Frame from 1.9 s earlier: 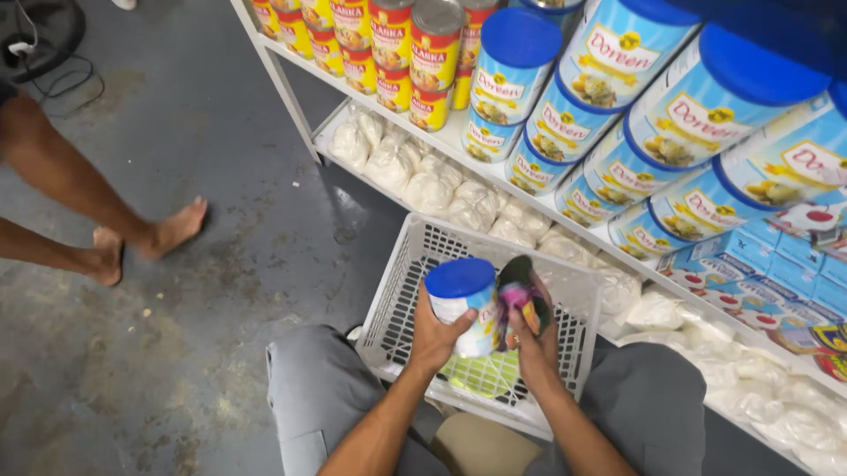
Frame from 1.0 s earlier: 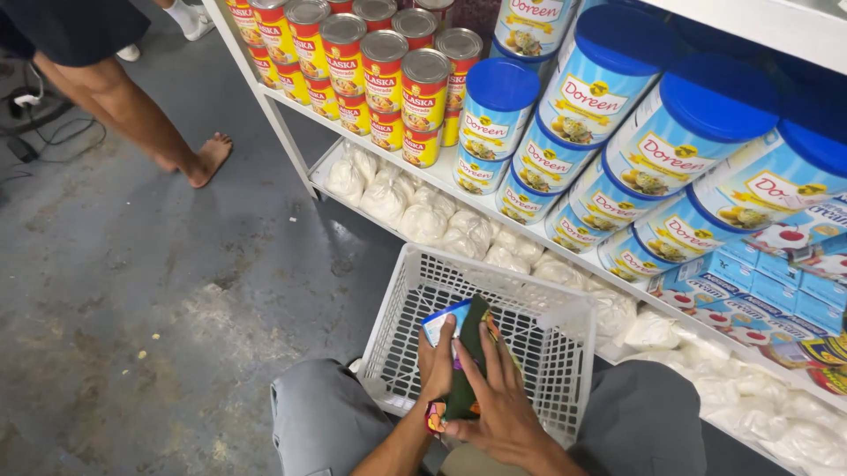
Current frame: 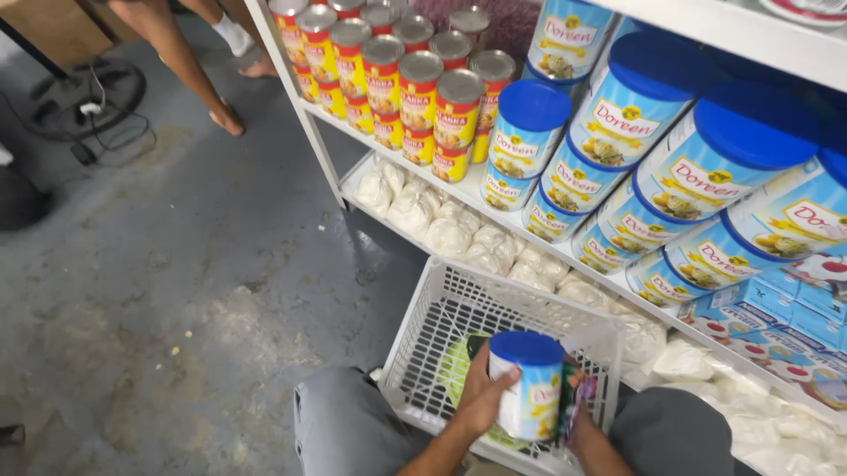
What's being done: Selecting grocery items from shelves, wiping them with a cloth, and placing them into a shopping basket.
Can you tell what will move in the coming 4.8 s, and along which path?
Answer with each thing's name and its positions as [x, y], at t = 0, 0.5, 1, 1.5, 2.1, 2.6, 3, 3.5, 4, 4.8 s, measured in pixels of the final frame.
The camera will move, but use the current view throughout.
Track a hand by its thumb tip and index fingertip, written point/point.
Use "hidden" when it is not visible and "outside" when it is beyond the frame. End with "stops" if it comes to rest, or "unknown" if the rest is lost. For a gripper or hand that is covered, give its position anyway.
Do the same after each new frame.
Doreen can with blue lid: [527, 385] [518, 357] [515, 381] [521, 378] [503, 348] [491, 340] [493, 344] [494, 338] [504, 342] [502, 352]
dark floral cloth: [570, 397] [537, 386] [535, 368] [556, 345] [541, 376] [512, 375] [527, 375] [517, 406] [523, 411] [545, 348]
left hand: [516, 368]/[513, 345] [529, 349]/[509, 335] [510, 365]/[503, 344] [530, 367]/[514, 339] [536, 368]/[483, 321] [467, 332]/[489, 321] [472, 331]/[491, 327] [519, 345]/[466, 320] [540, 359]/[469, 314] [523, 348]/[486, 330]
right hand: [560, 343]/[530, 350] [556, 350]/[547, 339] [495, 315]/[498, 314] [553, 322]/[534, 320] [570, 359]/[547, 355] [497, 370]/[546, 329] [495, 402]/[555, 347] [517, 383]/[513, 376] [525, 383]/[514, 380] [543, 336]/[548, 321]

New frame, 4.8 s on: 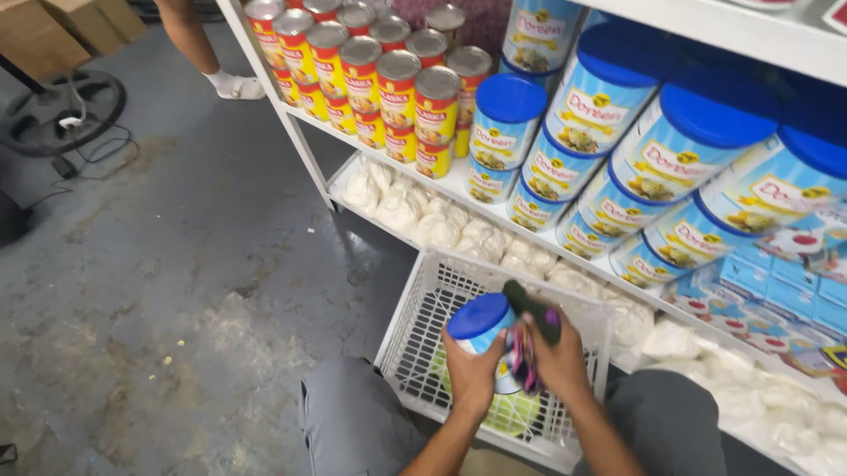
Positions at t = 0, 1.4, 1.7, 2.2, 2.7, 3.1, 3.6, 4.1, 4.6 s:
Doreen can with blue lid: [487, 340] [513, 366] [515, 359] [506, 349] [503, 344] [512, 345] [519, 351] [530, 370] [534, 368]
dark floral cloth: [528, 333] [503, 347] [515, 337] [508, 349] [497, 334] [515, 327] [521, 330] stops
left hand: [507, 334]/[471, 320] [527, 356]/[493, 316] [546, 372]/[489, 318] [533, 372]/[489, 311] [535, 363]/[498, 315] [546, 369]/[493, 313] [553, 378]/[501, 317] [566, 397]/[524, 330] [567, 398]/[519, 331]
right hand: [526, 322]/[530, 307] [483, 326]/[491, 302] [496, 321]/[503, 288] [494, 333]/[503, 303] [489, 343]/[495, 296] [508, 329]/[512, 304] [515, 338]/[512, 310] [514, 332]/[524, 302] [512, 321]/[512, 310]

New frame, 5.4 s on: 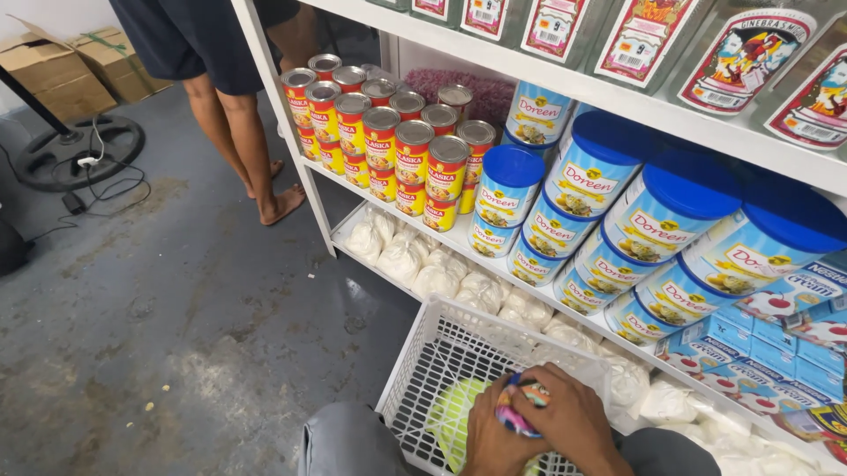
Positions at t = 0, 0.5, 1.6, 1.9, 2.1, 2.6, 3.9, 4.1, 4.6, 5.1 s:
Doreen can with blue lid: [519, 410] [490, 393] [467, 364] [491, 384] [483, 378] [499, 385] [497, 399] [518, 435] [519, 424] [524, 421]
dark floral cloth: [520, 403] [540, 405] [497, 438] [546, 392] [507, 460] [513, 473] [523, 401] [562, 401] [564, 406] [565, 411]
left hand: [553, 439]/[510, 371] [499, 385]/[461, 361] [432, 358]/[472, 350] [446, 378]/[486, 362] [446, 370]/[484, 362] [458, 374]/[493, 367] [497, 412]/[492, 360] [498, 429]/[515, 380] [511, 429]/[505, 364] [518, 391]/[517, 378]
right hand: [514, 389]/[523, 377] [550, 397]/[563, 374] [494, 432]/[514, 399] [540, 395]/[556, 374] [507, 434]/[514, 416] [521, 461]/[532, 434] [522, 406]/[551, 360] [568, 397]/[548, 385] [563, 418]/[521, 414] [571, 426]/[544, 416]

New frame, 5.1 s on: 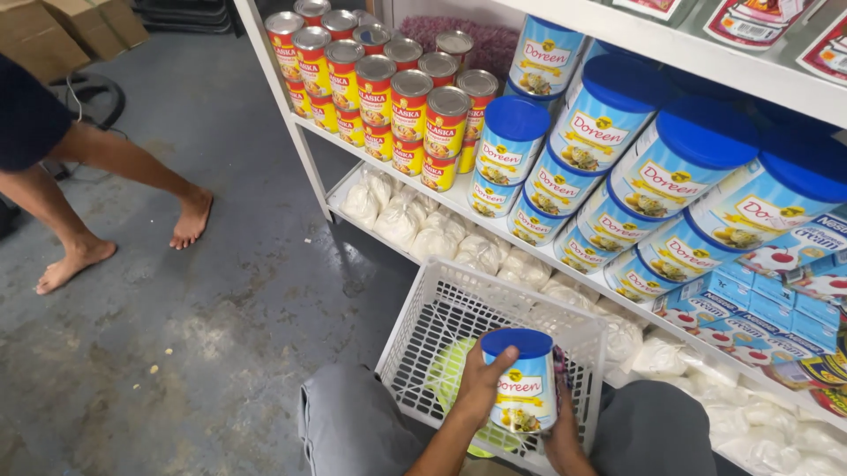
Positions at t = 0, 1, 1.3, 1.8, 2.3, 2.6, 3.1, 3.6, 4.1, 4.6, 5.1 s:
Doreen can with blue lid: [520, 379] [505, 341] [490, 337] [527, 350] [496, 354] [480, 338] [485, 337] [507, 346] [490, 353] [499, 332] [501, 341]
dark floral cloth: [560, 368] [548, 341] [537, 335] [553, 370] [525, 333] [492, 355] [520, 403] [503, 433] [512, 323] [513, 342] [517, 298]
left hand: [515, 351]/[513, 338] [507, 335]/[481, 304] [490, 330]/[462, 312] [545, 375]/[496, 307] [499, 345]/[484, 323] [462, 345]/[474, 335] [478, 348]/[457, 321] [519, 359]/[475, 323] [472, 337]/[471, 333] [462, 326]/[490, 327] [465, 320]/[479, 297]
right hand: [565, 382]/[539, 373] [554, 356]/[517, 351] [538, 346]/[515, 341] [560, 360]/[531, 354] [544, 344]/[538, 316] [499, 362]/[488, 342] [530, 381]/[521, 366] [496, 408]/[493, 387] [527, 330]/[526, 307] [508, 380]/[502, 357] [535, 327]/[503, 328]

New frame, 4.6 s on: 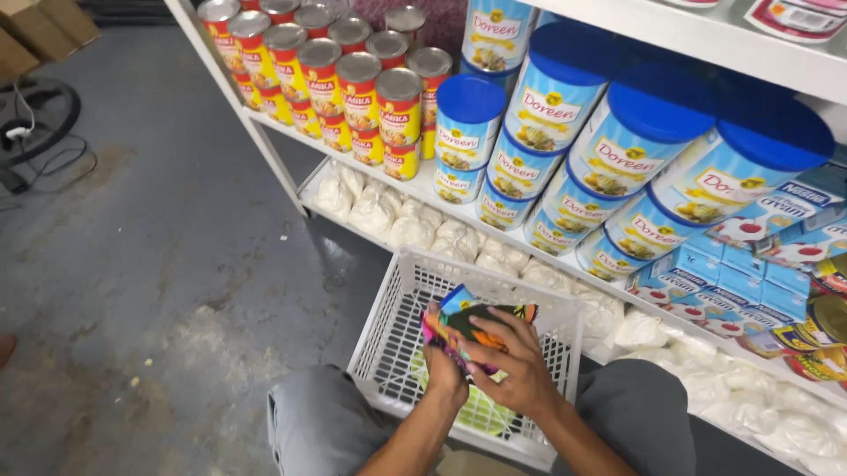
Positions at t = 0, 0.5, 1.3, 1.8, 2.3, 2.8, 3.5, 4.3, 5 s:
Doreen can with blue lid: [466, 321] [467, 331] [462, 348] [413, 281] [401, 87] [442, 74] [443, 71] [456, 72] [455, 76]
dark floral cloth: [474, 333] [485, 286] [497, 416] [479, 399] [472, 403] [469, 395] [462, 390] stops
left hand: [428, 319]/[458, 317] [424, 315]/[443, 288] [474, 345]/[444, 325] [440, 288]/[381, 265] [421, 73]/[368, 54] [474, 61]/[428, 27] [479, 72]/[420, 36] [479, 83]/[423, 43] [475, 117]/[422, 63]
right hand: [471, 372]/[462, 350] [503, 314]/[473, 316] [504, 365]/[478, 372] [486, 381]/[475, 386] [470, 407]/[470, 394] [469, 411]/[470, 388] [461, 405]/[463, 395] stops

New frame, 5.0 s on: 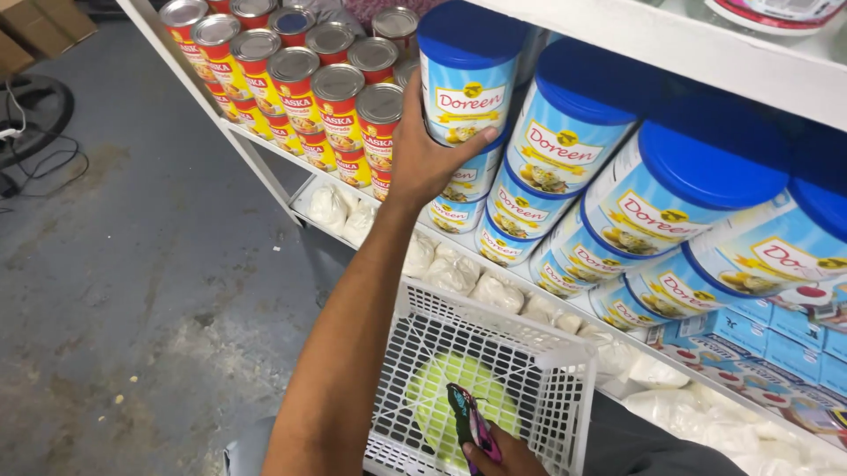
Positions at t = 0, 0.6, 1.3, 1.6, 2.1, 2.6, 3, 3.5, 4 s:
dark floral cloth: [471, 423] [473, 424] [475, 424] [476, 427] [478, 427] [479, 431] [496, 420] [572, 461] [551, 455]
white plastic basket: [468, 386] [468, 386] [468, 386] [468, 386] [468, 386] [468, 386] [468, 386] [463, 384] [418, 371]
left hand: [491, 132]/[428, 63] [488, 154]/[444, 56] [492, 192]/[428, 124] [483, 204]/[429, 157] [474, 202]/[429, 161] [463, 192]/[428, 165] [420, 266]/[401, 243] [349, 379]/[346, 368] [302, 368]/[299, 365]
right hand: [468, 445]/[472, 425] [469, 444]/[475, 430] [468, 447]/[477, 435] [468, 451]/[479, 434] [471, 451]/[481, 428] [472, 450]/[482, 431] [519, 414]/[512, 400] [585, 412]/[586, 424] [524, 422]/[513, 436]

